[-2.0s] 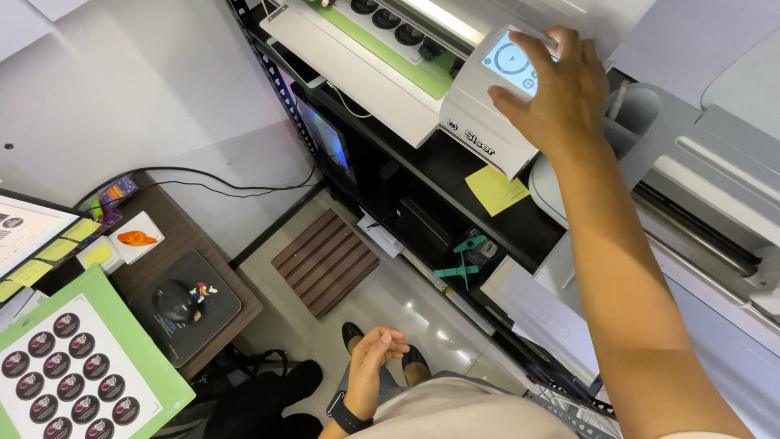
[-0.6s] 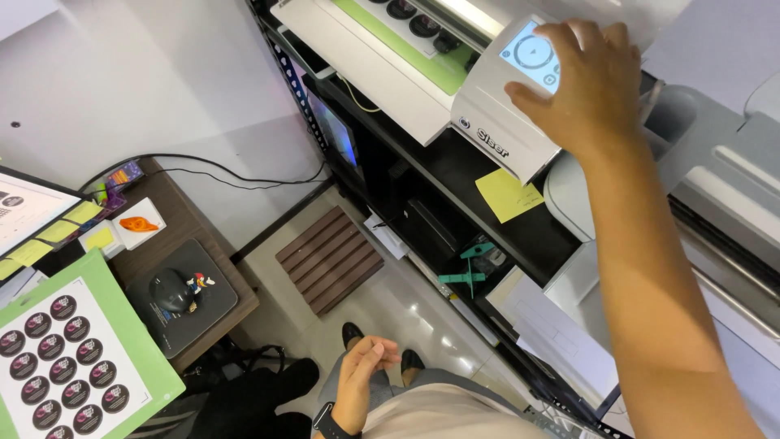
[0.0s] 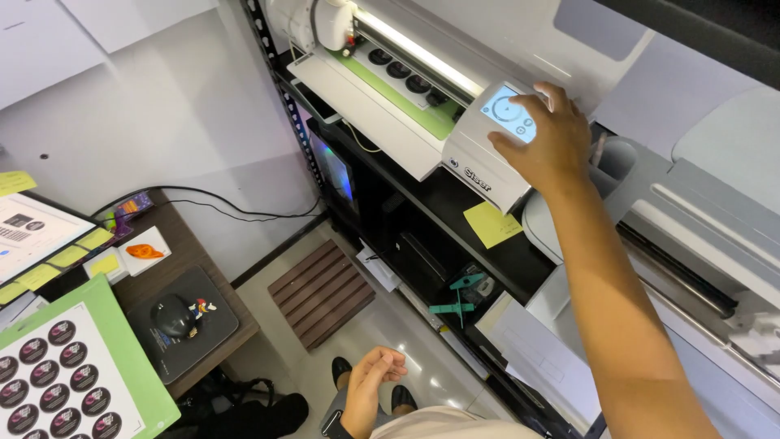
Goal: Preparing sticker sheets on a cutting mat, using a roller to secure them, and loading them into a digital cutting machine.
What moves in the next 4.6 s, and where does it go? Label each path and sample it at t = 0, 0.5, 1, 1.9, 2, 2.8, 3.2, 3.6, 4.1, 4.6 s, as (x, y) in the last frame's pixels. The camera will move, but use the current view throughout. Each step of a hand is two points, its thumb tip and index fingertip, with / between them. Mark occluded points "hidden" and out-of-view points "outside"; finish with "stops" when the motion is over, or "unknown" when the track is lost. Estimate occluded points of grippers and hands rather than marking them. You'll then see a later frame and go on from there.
green cutting mat: (55, 378) (55, 378) (69, 384) outside outside outside hidden hidden hidden hidden
sheet of round black stickers: (51, 393) (51, 393) (45, 397) outside outside outside hidden hidden hidden hidden
left hand: (388, 353)/(404, 363) (300, 362)/(303, 359) outside outside outside unknown

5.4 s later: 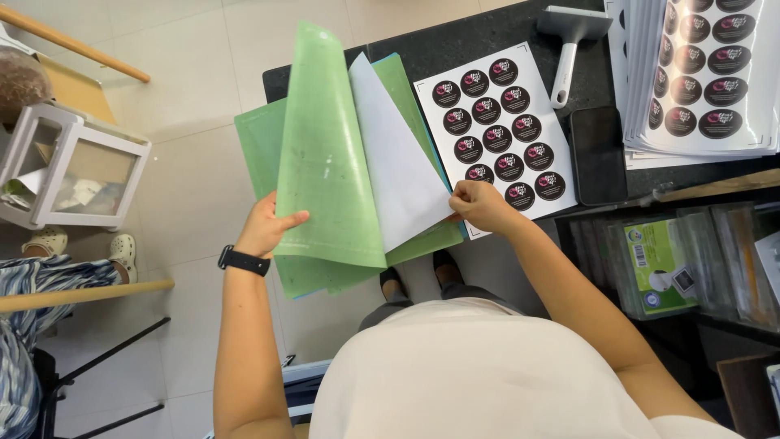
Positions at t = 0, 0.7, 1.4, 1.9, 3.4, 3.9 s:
green cutting mat: (329, 165) (238, 166) (343, 155) (404, 137) (397, 178) (354, 150)
sheet of round black stickers: (396, 165) (368, 156) (429, 131) hidden hidden hidden
left hand: (312, 211)/(303, 196) (193, 243)/(184, 213) (398, 212)/(396, 160) (391, 237)/(390, 224) (307, 251)/(318, 241) (452, 161)/(407, 118)
right hand: (452, 202)/(452, 209) (449, 193)/(454, 201) (399, 225)/(400, 210) (407, 213)/(406, 199) (441, 163)/(436, 163) (404, 176)/(404, 177)

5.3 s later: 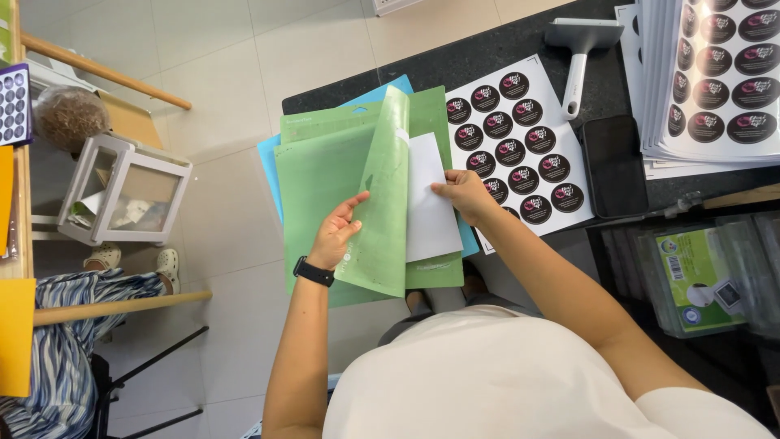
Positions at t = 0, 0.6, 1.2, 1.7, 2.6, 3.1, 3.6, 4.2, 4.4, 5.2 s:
green cutting mat: (356, 201) (285, 193) (61, 213) (290, 174) (357, 184) stops
sheet of round black stickers: (429, 198) (400, 197) (436, 169) (468, 160) (523, 143) stops
sheet of round black stickers: (721, 61) (721, 61) (721, 61) (721, 61) (721, 61) (724, 8) (383, 157) (312, 185) (317, 189) (330, 184)
left hand: (356, 221)/(361, 192) (226, 226)/(228, 193) outside (150, 139)/(168, 99) (441, 199)/(412, 159) (422, 184)/(406, 157) (396, 216)/(363, 174) (340, 250)/(337, 228) (340, 262)/(340, 237) (342, 259)/(337, 239)
right hand: (428, 187)/(428, 179) (434, 183)/(434, 174) (500, 143)/(493, 130) unknown

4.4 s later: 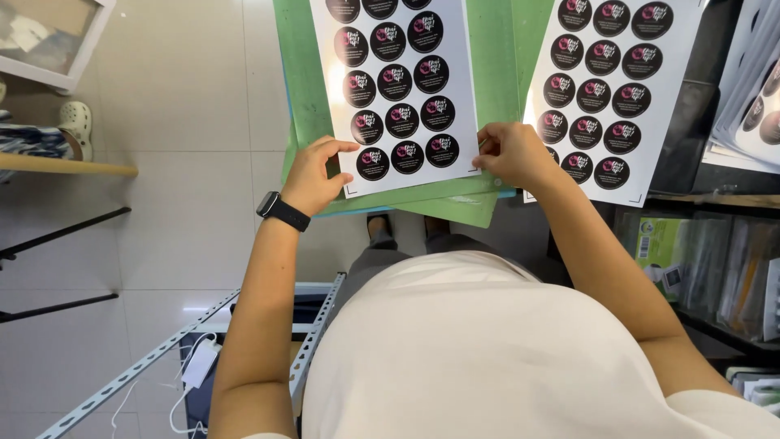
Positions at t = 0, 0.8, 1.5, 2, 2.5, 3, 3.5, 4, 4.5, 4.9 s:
gray hand roller with white handle: outside outside outside outside outside outside outside outside (541, 74) (472, 125)
left hand: (350, 180)/(358, 151) (352, 177)/(353, 152) (351, 173)/(353, 150) (353, 175)/(354, 149) (353, 175)/(353, 149) (353, 177)/(354, 151) (442, 167)/(433, 109) (449, 165)/(439, 103) (435, 159)/(417, 102) (398, 132)/(392, 103)
right hand: (478, 169)/(477, 150) (479, 169)/(487, 153) (480, 164)/(487, 153) (480, 165)/(487, 154) (477, 167)/(486, 155) (477, 166)/(472, 153) (556, 89)/(554, 84) outside (597, 105)/(623, 55) (486, 152)/(469, 114)

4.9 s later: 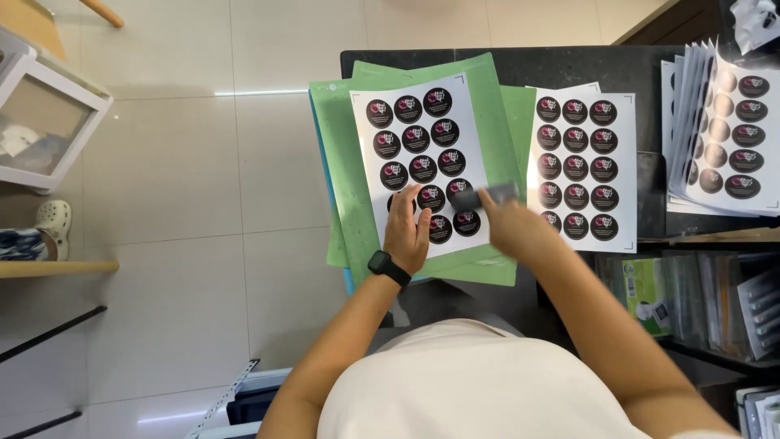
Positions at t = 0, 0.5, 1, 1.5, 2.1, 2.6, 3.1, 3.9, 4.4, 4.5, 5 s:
green cutting mat: (418, 168) (418, 168) (418, 168) (418, 168) (418, 168) (418, 168) (418, 168) (414, 170) (368, 150) (367, 153) (310, 162)
green cutting mat: (518, 134) (518, 134) (518, 134) (518, 134) (518, 134) (518, 134) (518, 134) (518, 134) (531, 188) (575, 187) (496, 132)
sheet of round black stickers: (422, 168) (422, 168) (422, 168) (422, 168) (422, 168) (422, 168) (422, 168) (417, 168) (371, 148) (369, 150) (331, 115)
gray hand roller with white handle: (486, 199) (465, 125) (462, 256) (332, 96) (393, 265) (430, 236) (422, 75) (749, 131) stops
left hand: (426, 210)/(419, 187) (417, 210)/(413, 193) (393, 225)/(385, 197) (377, 263)/(330, 210) (379, 277)/(329, 204) (375, 278)/(324, 205) (377, 274)/(327, 205) (337, 211)/(332, 206) (290, 203)/(290, 190) (290, 206)/(290, 192) (302, 196)/(289, 171)
right hand: (501, 220)/(480, 190) (474, 159)/(455, 128) (484, 285)/(465, 258) (365, 125)/(345, 105) (425, 292)/(406, 252) (455, 253)/(437, 218) (427, 119)/(420, 87) (578, 142)/(583, 142) (632, 170)/(640, 158) (722, 198)/(730, 183) (700, 101)/(713, 91)

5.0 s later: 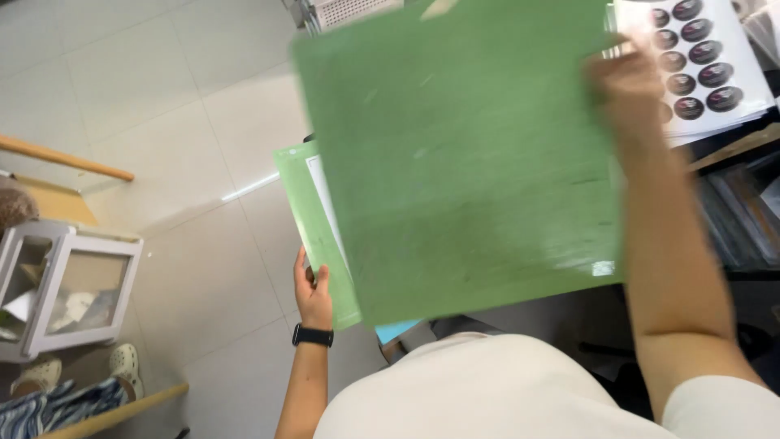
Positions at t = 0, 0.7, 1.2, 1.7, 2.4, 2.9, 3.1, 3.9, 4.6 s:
green cutting mat: (319, 238) (405, 103) stops
green cutting mat: (461, 152) (390, 223) (387, 214) stops
sheet of round black stickers: (682, 59) (682, 59) (664, 70) (714, 58) (388, 213) stops
left hand: (322, 269)/(305, 253) (337, 277)/(318, 260) (337, 280)/(316, 264) (357, 252)/(335, 233) (376, 287)/(374, 267) (380, 294)/(368, 267) stops
right hand: (613, 64)/(618, 53) (667, 94)/(681, 77) (735, 97)/(746, 91) (777, 77)/outside (462, 248)/(455, 221) (469, 247)/(467, 231) (469, 246)/(468, 232) (471, 246)/(469, 231) (469, 246)/(460, 225)

